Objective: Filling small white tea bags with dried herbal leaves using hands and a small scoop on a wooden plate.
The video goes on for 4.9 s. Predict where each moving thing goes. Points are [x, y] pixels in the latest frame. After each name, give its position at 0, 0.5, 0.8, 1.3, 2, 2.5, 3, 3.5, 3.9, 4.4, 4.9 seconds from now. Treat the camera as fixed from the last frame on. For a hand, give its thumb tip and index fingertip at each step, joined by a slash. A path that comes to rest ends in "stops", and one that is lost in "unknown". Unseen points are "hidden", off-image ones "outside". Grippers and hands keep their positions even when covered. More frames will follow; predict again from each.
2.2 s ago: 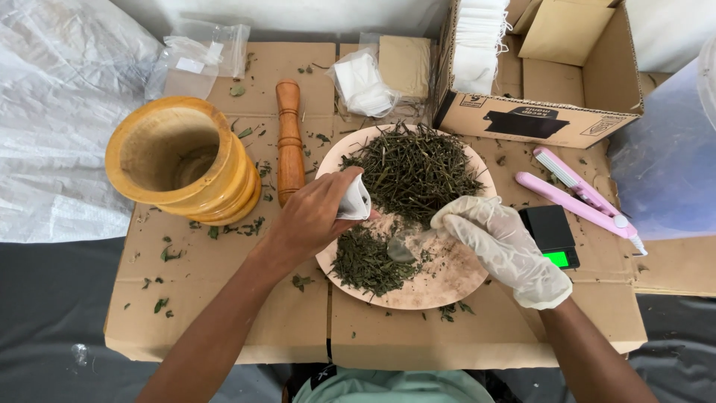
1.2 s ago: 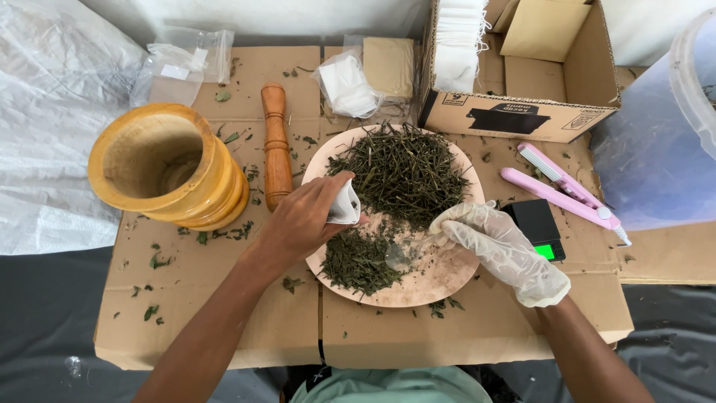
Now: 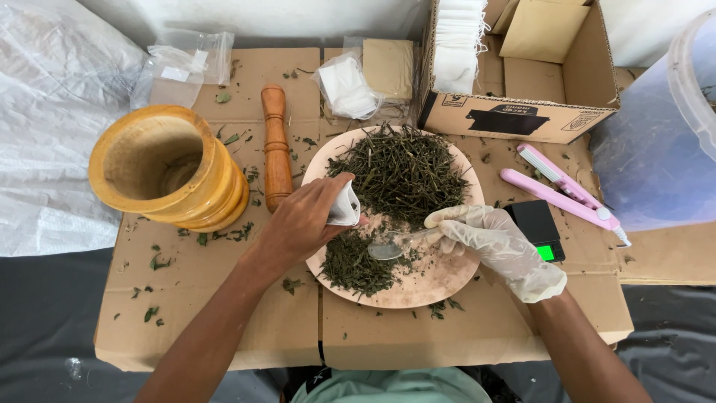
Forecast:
small white tea bag: [345, 207] [346, 206] [344, 205] [349, 214] [353, 220] [351, 218] stops
clear plastic spoon: [401, 243] [412, 232] [420, 228] [423, 221] [390, 210] [392, 207] [389, 204] [370, 212] [359, 214] [361, 217] [364, 218]
left hand: [362, 224]/[353, 178] [359, 220]/[355, 178] [359, 220]/[353, 179] [362, 230]/[359, 186] [364, 237]/[366, 191] [365, 235]/[364, 193] [358, 234]/[358, 188] [365, 231]/[357, 196] stops
right hand: [444, 226]/[432, 221] [458, 213]/[442, 211] [467, 210]/[452, 207] [475, 204]/[459, 200] [421, 196]/[411, 190] [419, 195]/[412, 188] [447, 216]/[426, 200] [410, 231]/[388, 213] [392, 238]/[382, 217] [389, 238]/[378, 218] [391, 249]/[382, 225]

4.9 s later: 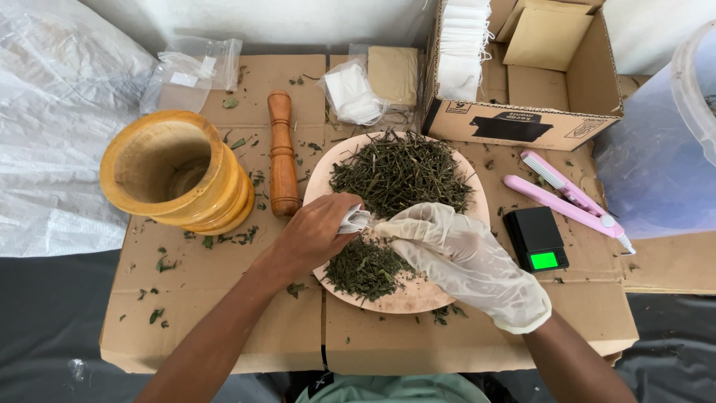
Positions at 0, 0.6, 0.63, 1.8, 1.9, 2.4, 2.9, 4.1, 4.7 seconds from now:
clear plastic spoon: [370, 223] [377, 219] [378, 217] [430, 243] [430, 246] [407, 252] [414, 240] [374, 214] [378, 212]
right hand: [397, 254]/[387, 230] [414, 256]/[399, 223] [416, 254]/[399, 222] [464, 233]/[452, 227] [468, 234]/[457, 228] [433, 227]/[423, 236] [463, 221]/[446, 221] [387, 208]/[380, 202] [407, 222]/[392, 209]

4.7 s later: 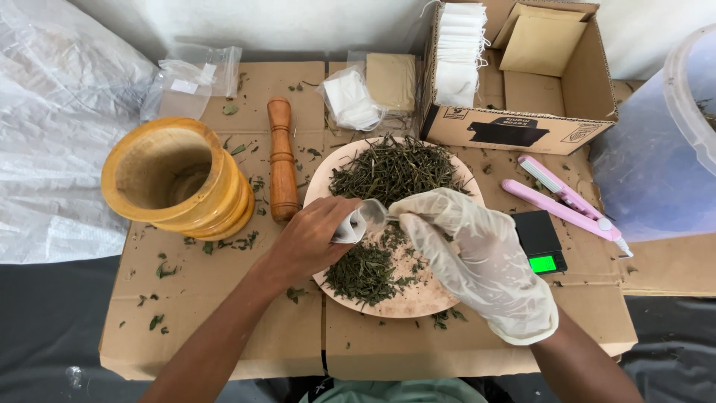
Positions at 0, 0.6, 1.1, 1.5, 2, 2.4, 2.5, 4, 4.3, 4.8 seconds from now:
clear plastic spoon: [378, 214] [403, 226] [396, 233] [396, 240] [391, 249] [415, 231] [417, 230] [420, 218] [389, 218] [358, 220]
left hand: [355, 238]/[363, 206] [366, 231]/[372, 208] [367, 230]/[368, 212] [364, 229]/[370, 208] [361, 227]/[369, 204] [360, 230]/[363, 208] [366, 238]/[375, 216] [354, 230]/[361, 212] [358, 233]/[366, 206] [369, 235]/[365, 219]
right hand: [407, 224]/[392, 210] [430, 223]/[420, 213] [428, 229]/[417, 220] [427, 225]/[417, 220] [422, 219]/[409, 219] [453, 206]/[437, 206] [454, 207]/[438, 206] [463, 196]/[447, 196] [426, 200]/[411, 198] [363, 209]/[354, 201]

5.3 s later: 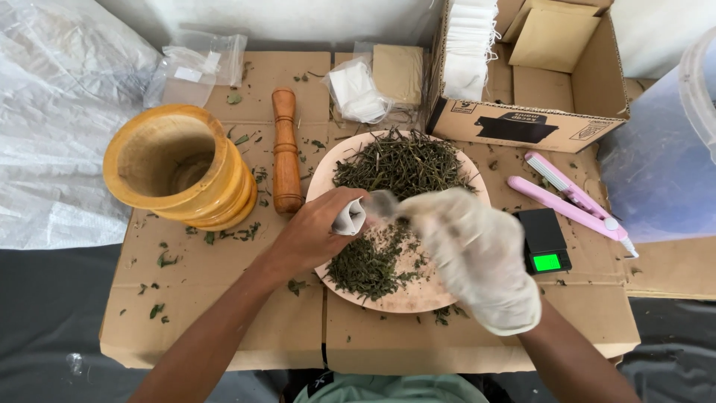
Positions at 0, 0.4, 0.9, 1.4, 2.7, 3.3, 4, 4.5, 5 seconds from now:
small white tea bag: [349, 217] [349, 215] [350, 216] [350, 216] [350, 216] [360, 230] [354, 224] stops
clear plastic spoon: [385, 205] [418, 221] [408, 247] [413, 242] [394, 204] [377, 219] [398, 213] [393, 220] [371, 220]
left hand: [369, 222]/[370, 199] [367, 219]/[369, 196] [367, 219]/[368, 198] [365, 220]/[369, 196] [367, 225]/[371, 199] [367, 240]/[375, 209] [366, 234]/[371, 202] [366, 235]/[373, 203] [370, 230]/[373, 201]
right hand: [410, 214]/[396, 209] [454, 209]/[436, 212] [439, 221]/[423, 226] [445, 212]/[428, 218] [444, 202]/[430, 194] [398, 213]/[387, 204] [432, 218]/[415, 208] [426, 216]/[416, 206] [401, 227]/[388, 213]

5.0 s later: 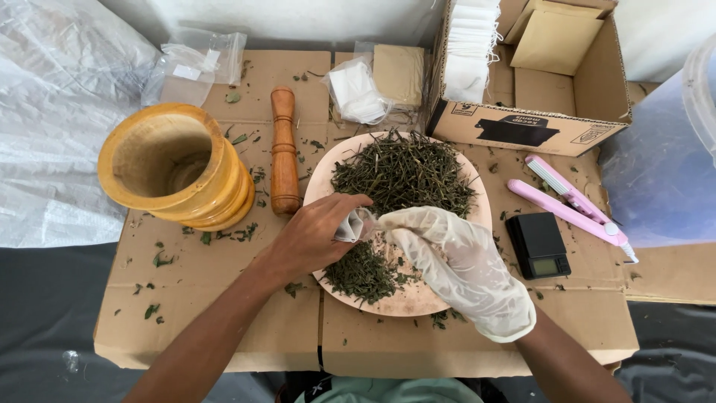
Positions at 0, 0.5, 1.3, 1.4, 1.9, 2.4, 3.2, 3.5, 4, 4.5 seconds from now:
small white tea bag: [351, 227] [348, 222] [400, 206] [401, 215] [369, 222] [370, 236] [385, 260] stops
clear plastic spoon: [368, 224] [413, 248] [416, 254] [416, 254] [416, 254] [425, 243] [406, 258] [410, 253] [408, 256] [413, 258]
left hand: [367, 232]/[370, 203] [371, 226]/[369, 203] [427, 239]/[403, 184] [429, 242]/[410, 202] [380, 240]/[376, 209] [372, 254]/[382, 216] [376, 278]/[399, 234] [373, 265]/[393, 238] stops
right hand: [398, 231]/[386, 216] [442, 279]/[439, 244] [414, 222]/[421, 215] [407, 232]/[409, 222] [436, 272]/[442, 260] [454, 257]/[446, 245] [422, 266]/[415, 251] [434, 265]/[423, 251] [428, 268]/[426, 252] [427, 268]/[427, 250]

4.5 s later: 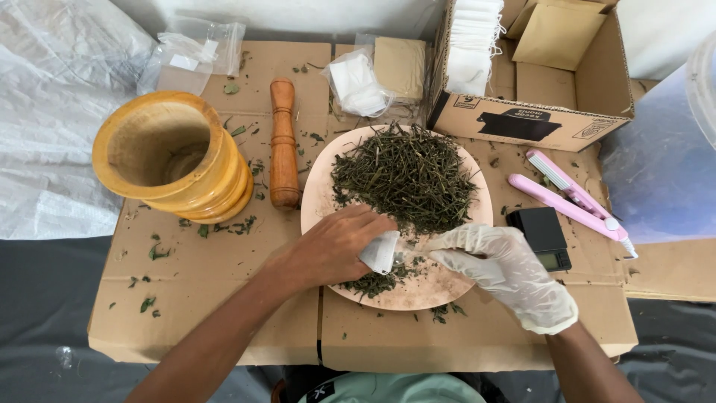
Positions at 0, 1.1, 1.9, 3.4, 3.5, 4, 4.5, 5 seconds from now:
small white tea bag: [380, 252] [377, 246] [372, 239] stops
clear plastic spoon: [414, 251] [416, 243] [434, 246] [436, 255] [423, 254] [438, 253] [436, 253] [417, 249]
left hand: [370, 256]/[394, 236] [375, 259]/[390, 229] [372, 253]/[387, 222] [371, 253]/[388, 222] [371, 255]/[389, 223] [374, 255]/[390, 223] [383, 262]/[392, 224] [389, 265]/[392, 223]
right hand: [428, 261]/[428, 243] [431, 259]/[431, 242] [455, 259]/[458, 242] [464, 267]/[464, 249] [449, 266]/[451, 247] [460, 263]/[464, 248] [459, 263]/[460, 251] [444, 264]/[447, 249]

